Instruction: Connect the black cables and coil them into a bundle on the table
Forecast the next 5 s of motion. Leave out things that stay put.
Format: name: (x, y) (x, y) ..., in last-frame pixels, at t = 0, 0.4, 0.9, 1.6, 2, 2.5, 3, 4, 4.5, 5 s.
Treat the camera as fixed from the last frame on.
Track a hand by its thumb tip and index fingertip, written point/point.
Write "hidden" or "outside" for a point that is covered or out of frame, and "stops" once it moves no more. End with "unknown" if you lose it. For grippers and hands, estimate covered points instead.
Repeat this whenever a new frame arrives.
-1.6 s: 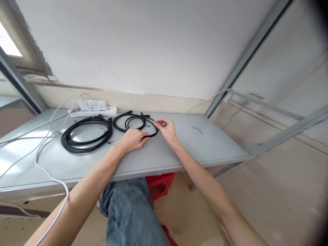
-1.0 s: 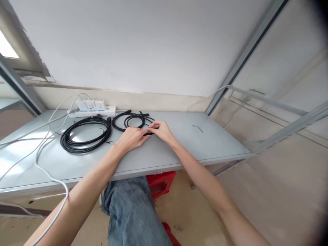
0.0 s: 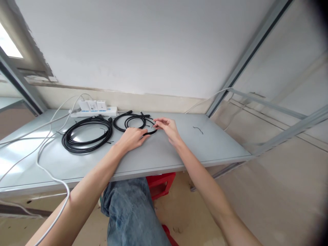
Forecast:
black twist tie: (153, 126) (160, 128) (156, 127) (153, 130) (154, 132) hidden hidden (147, 137) hidden hidden
left hand: (149, 135)/(145, 136) (149, 136)/(145, 137) (149, 135)/(145, 136) (149, 134)/(145, 135) (146, 130)/(143, 131) (146, 130)/(143, 131) (146, 131)/(144, 132) (148, 136)/(144, 136) (148, 136)/(144, 136) (149, 138)/(152, 132)
right hand: (155, 121)/(154, 121) (158, 122)/(155, 123) (154, 123)/(156, 125) (150, 128)/(153, 128) (148, 134)/(154, 129) (154, 127)/(152, 129) (156, 125)/(156, 128) (159, 132)/(158, 134) (157, 132)/(157, 135) (152, 134)/(152, 137)

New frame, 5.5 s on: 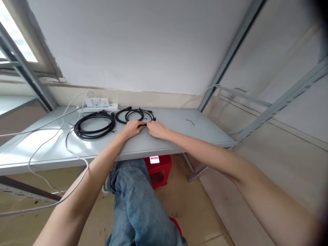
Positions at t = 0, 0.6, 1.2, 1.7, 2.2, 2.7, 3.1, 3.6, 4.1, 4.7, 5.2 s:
right hand: (148, 128)/(147, 129) (148, 127)/(149, 130) (145, 122)/(146, 128) (148, 124)/(144, 122) (145, 123)/(143, 123) (144, 126)/(144, 127) (148, 125)/(146, 125) (145, 126)/(151, 126) (146, 124)/(146, 127) (147, 124)/(146, 127) (146, 125)/(145, 120)

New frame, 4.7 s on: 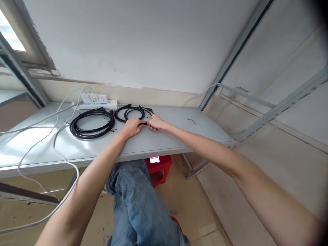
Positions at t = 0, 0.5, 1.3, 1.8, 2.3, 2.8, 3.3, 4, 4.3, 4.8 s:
left hand: (145, 125)/(148, 123) (144, 124)/(146, 123) (143, 125)/(142, 126) (145, 125)/(147, 123) (144, 125)/(147, 124) (142, 125)/(144, 126) (144, 123)/(147, 121) (141, 121)/(143, 120) (142, 120)/(143, 119) (144, 116)/(141, 117)
right hand: (149, 123)/(148, 127) (148, 124)/(147, 119) (148, 123)/(147, 125) (149, 122)/(148, 125) (148, 122)/(147, 127) (149, 123)/(145, 124) (151, 123)/(148, 121) (147, 121)/(147, 121) (144, 116)/(148, 124) (151, 114)/(149, 114)

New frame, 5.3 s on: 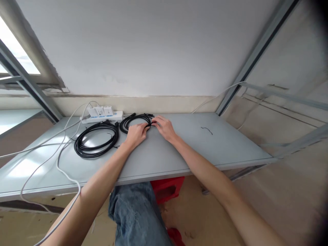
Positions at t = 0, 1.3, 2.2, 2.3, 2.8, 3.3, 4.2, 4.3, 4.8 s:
left hand: (148, 127)/(148, 128) (150, 131)/(150, 130) (150, 133)/(152, 133) (149, 133)/(152, 133) (150, 133)/(151, 132) (150, 133)/(150, 131) (148, 135)/(150, 132) stops
right hand: (153, 123)/(151, 124) (156, 127)/(152, 129) (155, 132)/(154, 130) (154, 131)/(153, 130) (155, 127)/(156, 134) (154, 130)/(152, 131) (154, 134)/(152, 135) (154, 134)/(152, 135) (151, 135)/(152, 135)

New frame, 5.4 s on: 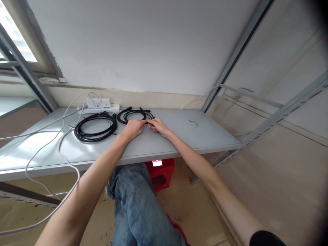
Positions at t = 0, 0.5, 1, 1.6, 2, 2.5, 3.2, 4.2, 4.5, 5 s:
right hand: (146, 121)/(150, 126) (149, 121)/(151, 122) (156, 119)/(152, 118) (152, 121)/(152, 124) (150, 121)/(149, 123) (149, 126)/(148, 125) (149, 123)/(150, 127) (148, 122)/(148, 124) unknown

